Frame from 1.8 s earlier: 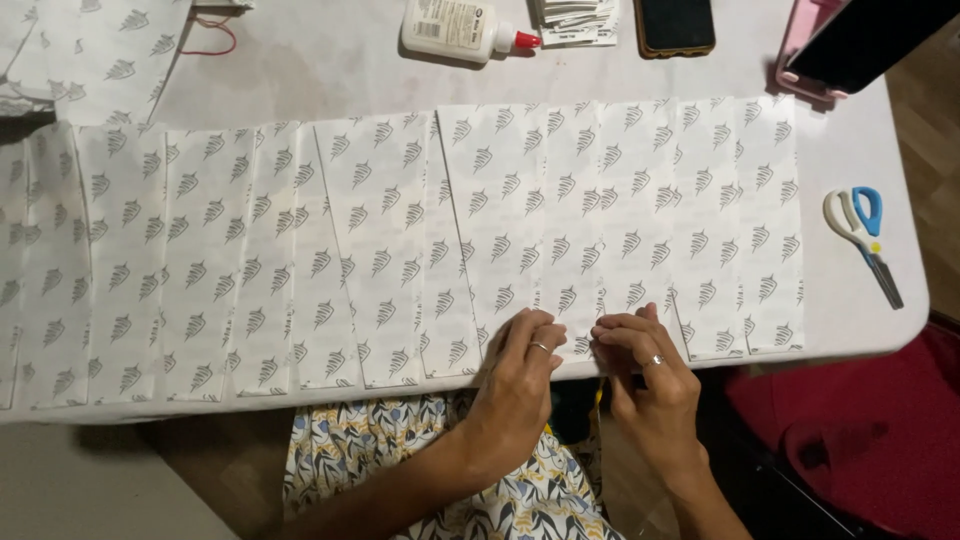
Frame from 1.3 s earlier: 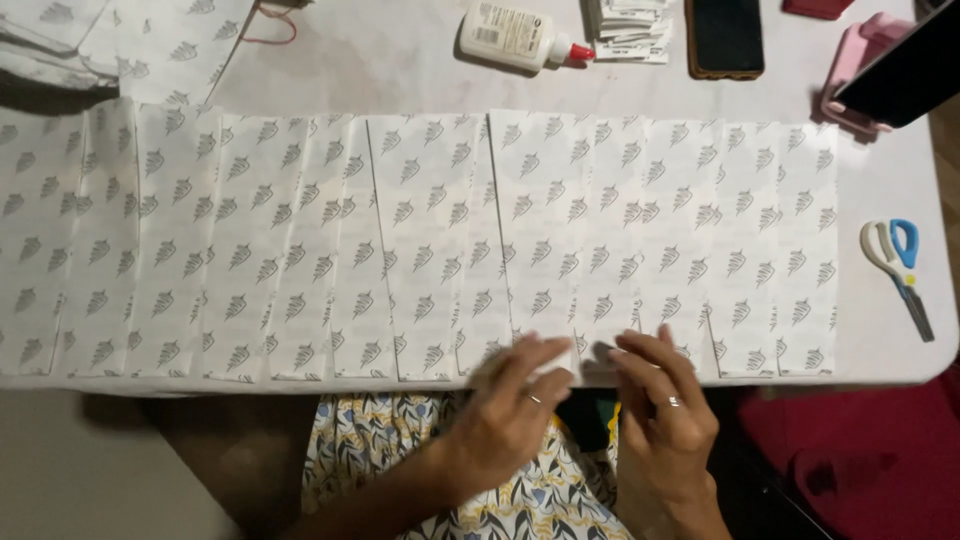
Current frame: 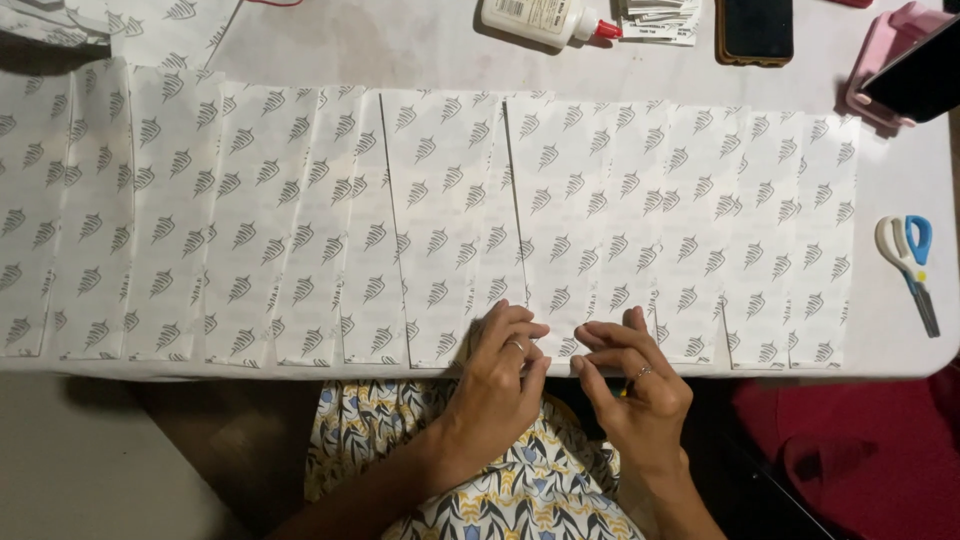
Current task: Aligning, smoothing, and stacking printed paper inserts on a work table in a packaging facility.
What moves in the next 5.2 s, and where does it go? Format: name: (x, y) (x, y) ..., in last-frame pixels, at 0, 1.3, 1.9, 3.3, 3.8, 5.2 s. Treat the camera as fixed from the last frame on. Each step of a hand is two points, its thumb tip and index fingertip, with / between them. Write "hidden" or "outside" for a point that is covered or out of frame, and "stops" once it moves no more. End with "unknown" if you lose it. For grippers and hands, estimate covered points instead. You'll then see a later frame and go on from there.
left hand: (546, 355)/(542, 356) (529, 365)/(554, 350) (485, 374)/(485, 345) (511, 360)/(482, 327) (467, 353)/(481, 329) (412, 352)/(401, 355)
right hand: (578, 357)/(585, 357) (605, 361)/(582, 345) (518, 375)/(512, 352) (514, 357)/(518, 347) (519, 355)/(513, 352) (437, 359)/(443, 363)

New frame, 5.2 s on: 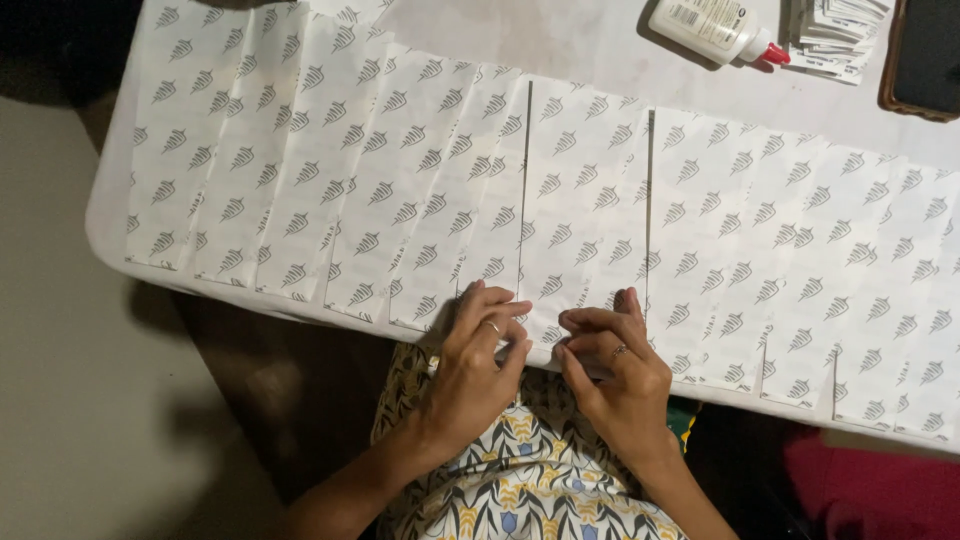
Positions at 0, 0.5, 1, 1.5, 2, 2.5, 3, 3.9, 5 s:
left hand: (528, 336)/(521, 336) (517, 328)/(523, 315) (511, 333)/(532, 309) (470, 348)/(472, 313) (459, 344)/(464, 313) (453, 333)/(451, 333) (445, 329)/(450, 313) (450, 337)/(453, 313) (370, 329)/(375, 329)
right hand: (561, 348)/(565, 353) (567, 340)/(562, 331) (539, 347)/(560, 334) (505, 360)/(501, 331) (491, 356)/(492, 345) (490, 350)/(490, 343) (477, 337)/(479, 321) (498, 338)/(488, 338) (428, 341)/(420, 331)

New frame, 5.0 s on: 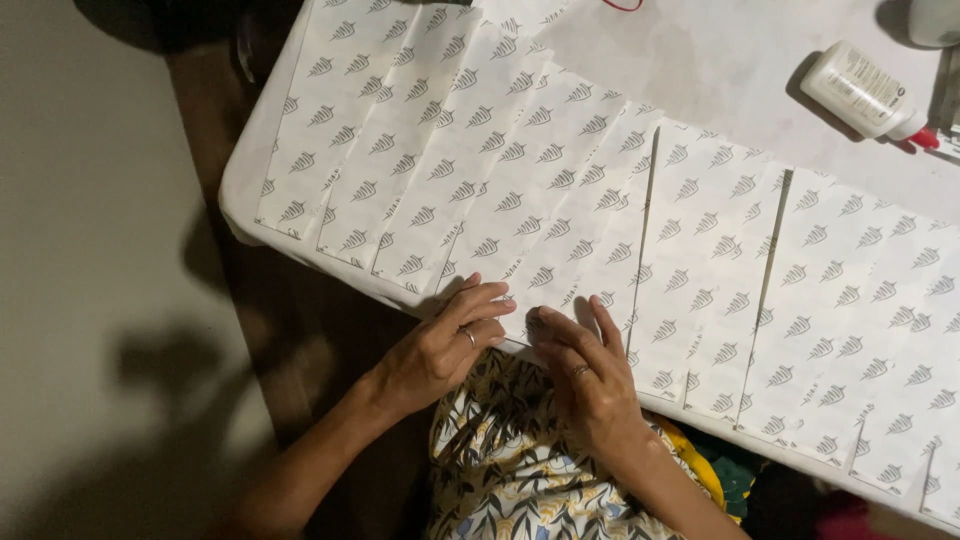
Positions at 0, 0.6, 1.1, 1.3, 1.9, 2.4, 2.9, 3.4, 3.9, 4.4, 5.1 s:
left hand: (495, 330)/(496, 331) (508, 319)/(507, 309) (522, 317)/(510, 304) (507, 311)/(510, 303) (448, 309)/(445, 286) (436, 302)/(440, 285) (453, 293)/(443, 297) (439, 285)/(436, 283) (436, 285)/(435, 274) (404, 294)/(410, 294) (376, 287)/(385, 270)
right hand: (539, 351)/(538, 341) (524, 330)/(542, 328) (532, 327)/(538, 329) (523, 324)/(539, 322) (481, 343)/(472, 297) (471, 333)/(467, 312) (469, 311)/(471, 313) (468, 299)/(463, 296) (463, 312)/(469, 304) (459, 312)/(453, 298) (414, 303)/(400, 297)

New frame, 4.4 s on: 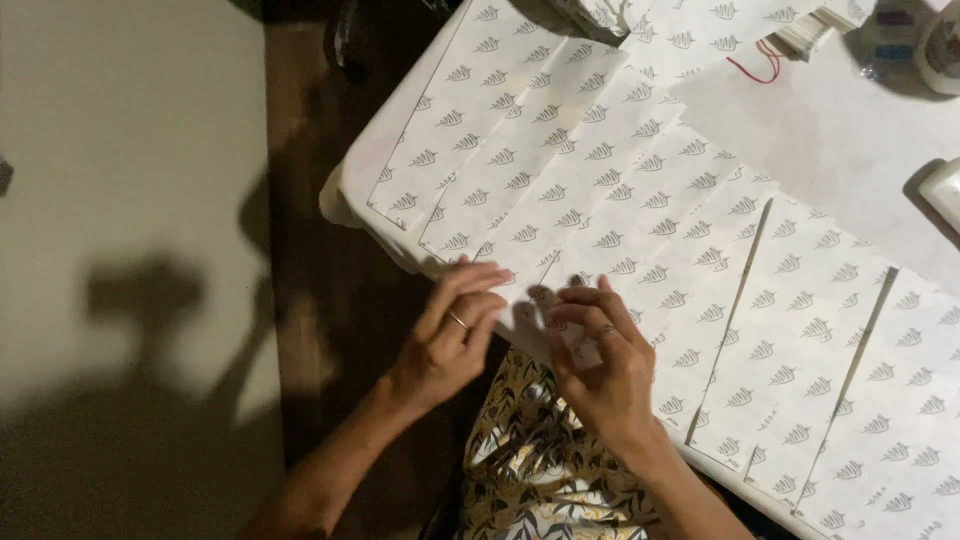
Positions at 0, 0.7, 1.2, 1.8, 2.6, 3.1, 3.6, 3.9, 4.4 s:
left hand: (498, 305)/(506, 307) (473, 293)/(486, 279) (484, 280)/(477, 279) (469, 264)/(475, 261) (453, 270)/(466, 266) (414, 254)/(425, 233) (416, 247)/(415, 246) stops
right hand: (548, 335)/(548, 320) (505, 316)/(496, 308) (506, 301)/(501, 298) (519, 292)/(504, 278) (507, 297)/(496, 283) (432, 260)/(431, 255) (437, 266)/(440, 263) (445, 263)/(439, 256) (449, 264)/(444, 263)

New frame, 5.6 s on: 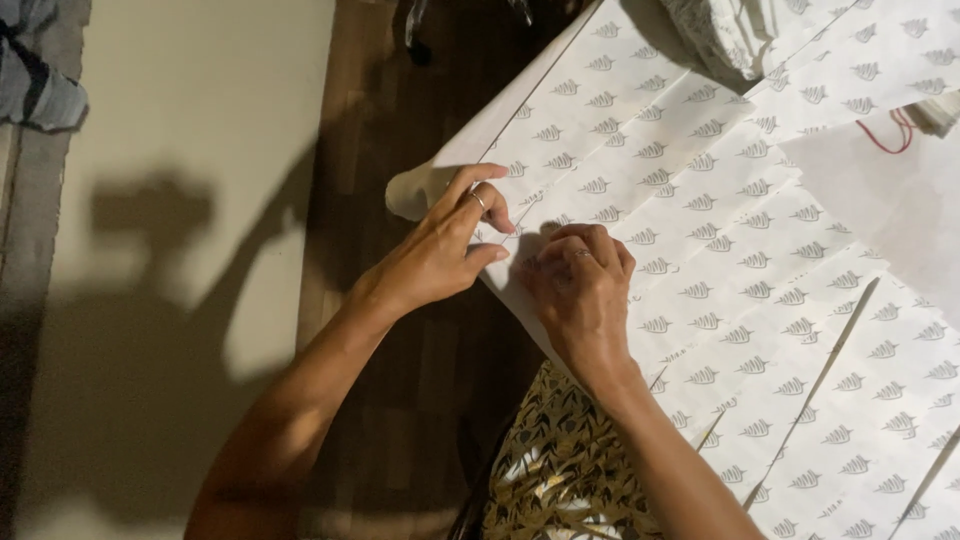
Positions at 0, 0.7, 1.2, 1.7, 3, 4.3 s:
left hand: (503, 254)/(498, 229) (505, 245)/(499, 236) (449, 223)/(455, 198) (457, 211)/(455, 203) (487, 219)/(459, 152) outside
right hand: (529, 271)/(541, 269) (516, 271)/(542, 266) (485, 250)/(488, 242) (479, 232)/(485, 233) (503, 229)/(500, 227) outside

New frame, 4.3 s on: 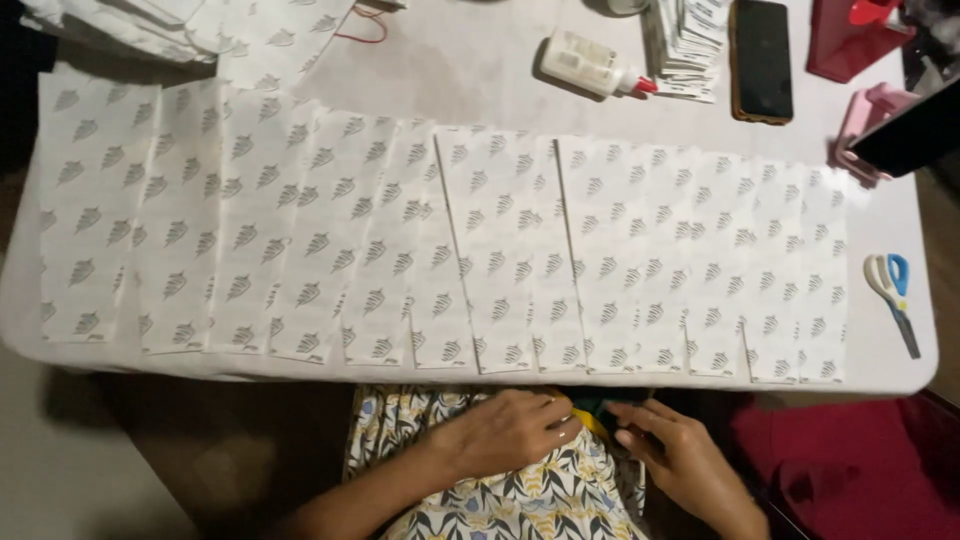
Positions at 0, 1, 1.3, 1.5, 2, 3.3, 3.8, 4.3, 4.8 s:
bunch of white leaf-printed paper inserts: (489, 252) (489, 252) (489, 252) (491, 253) (483, 259) (518, 286) (539, 291) (561, 292) (567, 267)
left hand: (550, 414)/(570, 422) (589, 423)/(588, 422) (262, 230)/(231, 231) (114, 156)/outside (317, 223)/(196, 195) (414, 288)/(316, 244) (459, 302)/(385, 265) (525, 325)/(466, 267) (509, 319)/(489, 264)
right hand: (617, 437)/(606, 406) (645, 414)/(646, 396) (808, 349)/(826, 315) (774, 310)/(823, 273) (633, 304)/(700, 258) (685, 313)/(669, 302) (651, 303)/(696, 281) (590, 328)/(621, 284) (622, 264)/(622, 224)

